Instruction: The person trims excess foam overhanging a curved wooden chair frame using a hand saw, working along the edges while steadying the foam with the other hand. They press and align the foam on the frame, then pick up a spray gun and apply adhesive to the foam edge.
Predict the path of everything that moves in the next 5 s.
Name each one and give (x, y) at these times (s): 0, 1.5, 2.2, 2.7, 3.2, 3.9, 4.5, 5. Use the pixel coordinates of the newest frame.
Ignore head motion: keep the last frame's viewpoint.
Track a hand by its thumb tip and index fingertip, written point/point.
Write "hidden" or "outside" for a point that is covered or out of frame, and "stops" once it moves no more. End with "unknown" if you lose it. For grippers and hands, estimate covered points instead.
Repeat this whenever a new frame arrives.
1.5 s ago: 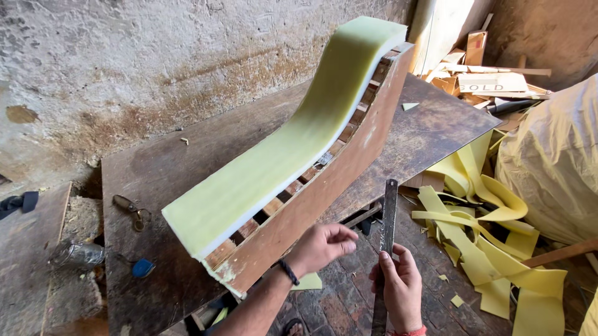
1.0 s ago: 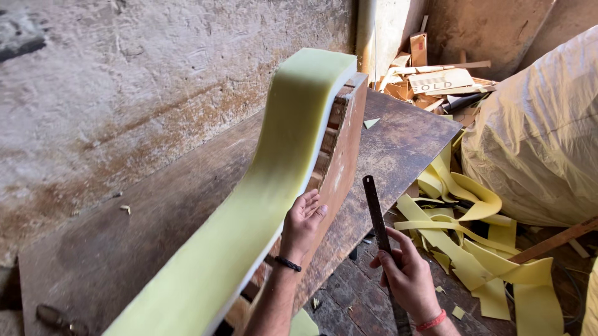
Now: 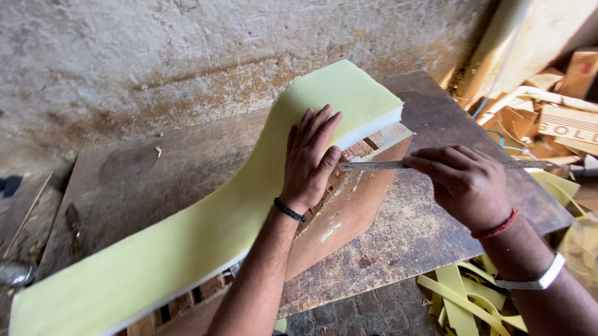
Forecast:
long metal saw blade: (447, 165) (420, 137) (454, 120) (443, 132) (436, 138) (419, 182) (389, 179) (362, 196)
left hand: (336, 147)/(335, 112) (322, 135)/(332, 106) (320, 138)/(332, 105) (320, 138)/(330, 106) (321, 138)/(332, 107) stops
right hand: (435, 171)/(406, 162) (405, 146)/(377, 145) (446, 111)/(424, 122) (436, 129)/(410, 137) (419, 133)/(394, 142) (416, 179)/(412, 171) (394, 188)/(386, 199) (363, 195)/(361, 203)

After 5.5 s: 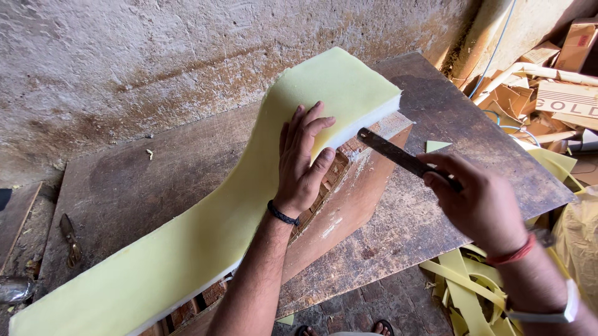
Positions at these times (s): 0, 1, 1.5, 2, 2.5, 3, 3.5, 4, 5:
long metal saw blade: (450, 183) (448, 227) (428, 231) (358, 237) (305, 253) (297, 272) (316, 281) (308, 264) (285, 286)
left hand: (330, 148)/(330, 120) (360, 169)/(358, 146) (333, 174)/(328, 179) (302, 248)/(304, 260) (257, 312)/(247, 305) (221, 270)/(221, 268) (235, 260)/(233, 261) (236, 273)/(232, 275) (252, 308)/(252, 294)
right hand: (428, 181)/(425, 162) (444, 234)/(437, 211) (431, 227)/(427, 210) (354, 236)/(344, 230) (306, 257)/(293, 249) (294, 276)/(288, 264) (313, 286)/(310, 271) (308, 268)/(302, 259) (273, 304)/(269, 301)

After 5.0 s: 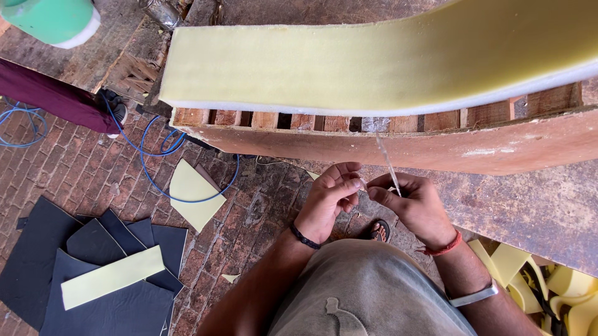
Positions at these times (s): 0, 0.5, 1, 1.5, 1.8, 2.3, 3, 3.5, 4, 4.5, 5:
long metal saw blade: (397, 189) (395, 200) (401, 200) (408, 197) (407, 199) (394, 192) (397, 190) (392, 195) (406, 203) (485, 309) outside
left hand: (356, 182)/(360, 170) (350, 198)/(368, 184) (361, 193)/(367, 193) (367, 197)/(373, 192) (366, 196)/(369, 196) (351, 176)/(349, 177) (356, 179)/(354, 181) (358, 183)/(354, 175) (342, 203)/(345, 199) (375, 246)/(378, 244) outside
right hand: (375, 194)/(371, 188) (378, 197)/(373, 196) (380, 196)/(376, 193) (386, 199)/(380, 197) (385, 198)/(375, 197) (369, 197)/(361, 190) (369, 194)/(362, 185) (365, 195)/(361, 188) (391, 190)/(387, 207) (465, 284)/(459, 272) outside

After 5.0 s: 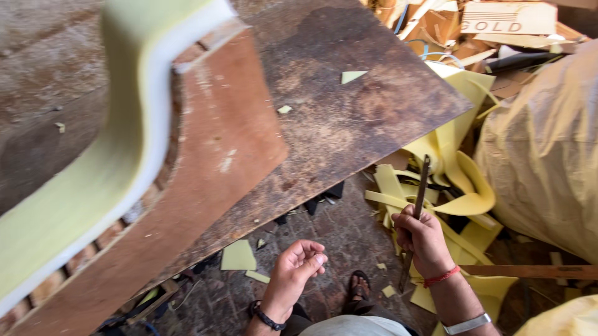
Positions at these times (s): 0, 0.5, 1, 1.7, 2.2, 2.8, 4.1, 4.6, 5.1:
long metal saw blade: (417, 219) (475, 227) (326, 198) (310, 144) (326, 112) (283, 72) (255, 101) (245, 131) (238, 128)
left hand: (320, 257)/(321, 251) (383, 250)/(382, 245) (303, 237)/(305, 232) (207, 205)/(237, 202) (242, 154)/(260, 146) (254, 149)/(227, 130) (252, 81)/(229, 76) (253, 100)/(238, 101) (255, 106)/(244, 109)
right hand: (398, 212)/(405, 218) (464, 213)/(459, 212) (330, 202)/(326, 201) (306, 153)/(304, 146) (319, 120)/(312, 119) (287, 81)/(282, 86) (268, 107)/(270, 119) (249, 129)/(248, 136) (253, 127)/(253, 134)

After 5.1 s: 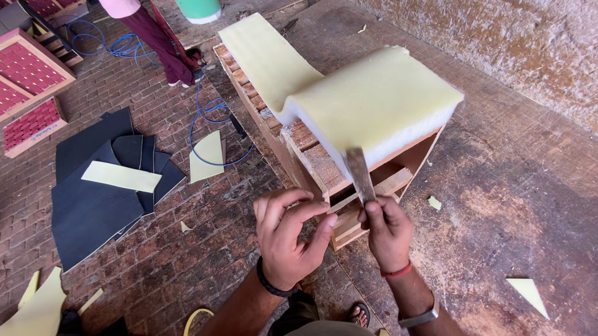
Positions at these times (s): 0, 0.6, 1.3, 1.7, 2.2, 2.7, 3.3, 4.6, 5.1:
long metal saw blade: (365, 191) (391, 223) (368, 192) (364, 191) (377, 213) (386, 236) (363, 254) (426, 306) (420, 253)
small irregular yellow foam scrap: (435, 203) (435, 203) (435, 203) (435, 203) (435, 203) (435, 203) (435, 203) (435, 203) (463, 229)
left hand: (335, 215)/(322, 205) (348, 200)/(333, 189) (349, 178)/(340, 177) (350, 179)/(340, 180) (312, 210)/(310, 206) (328, 199)/(326, 189) (264, 215)/(267, 219) (384, 324)/(398, 310) (384, 302)/(392, 290)
right hand: (370, 208)/(365, 209) (393, 237)/(384, 243) (374, 211)/(367, 211) (369, 209)/(364, 207) (382, 229)/(375, 231) (386, 250)/(378, 251) (355, 270)/(351, 267) (409, 311)/(411, 305) (417, 259)/(409, 251)

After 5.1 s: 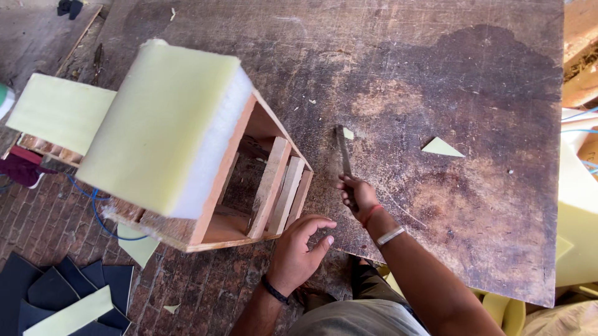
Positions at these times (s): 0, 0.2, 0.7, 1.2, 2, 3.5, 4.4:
long metal saw blade: (347, 170) (433, 189) (410, 208) (415, 204) (465, 217) (363, 181) (226, 238)
small irregular yellow foam scrap: (349, 133) (389, 149) (389, 149) (448, 169) hidden hidden hidden
left hand: (332, 238)/(332, 224) (347, 238)/(347, 224) (364, 248)/(367, 233) (384, 261)/(390, 247) (401, 260)/(405, 244) (308, 255)/(299, 224) (163, 300)/(124, 292)
right hand: (347, 177)/(339, 175) (423, 198)/(420, 193) (409, 222)/(404, 217) (419, 226)/(413, 223) (448, 234)/(447, 237) (353, 217)/(350, 223) (217, 239)/(216, 240)

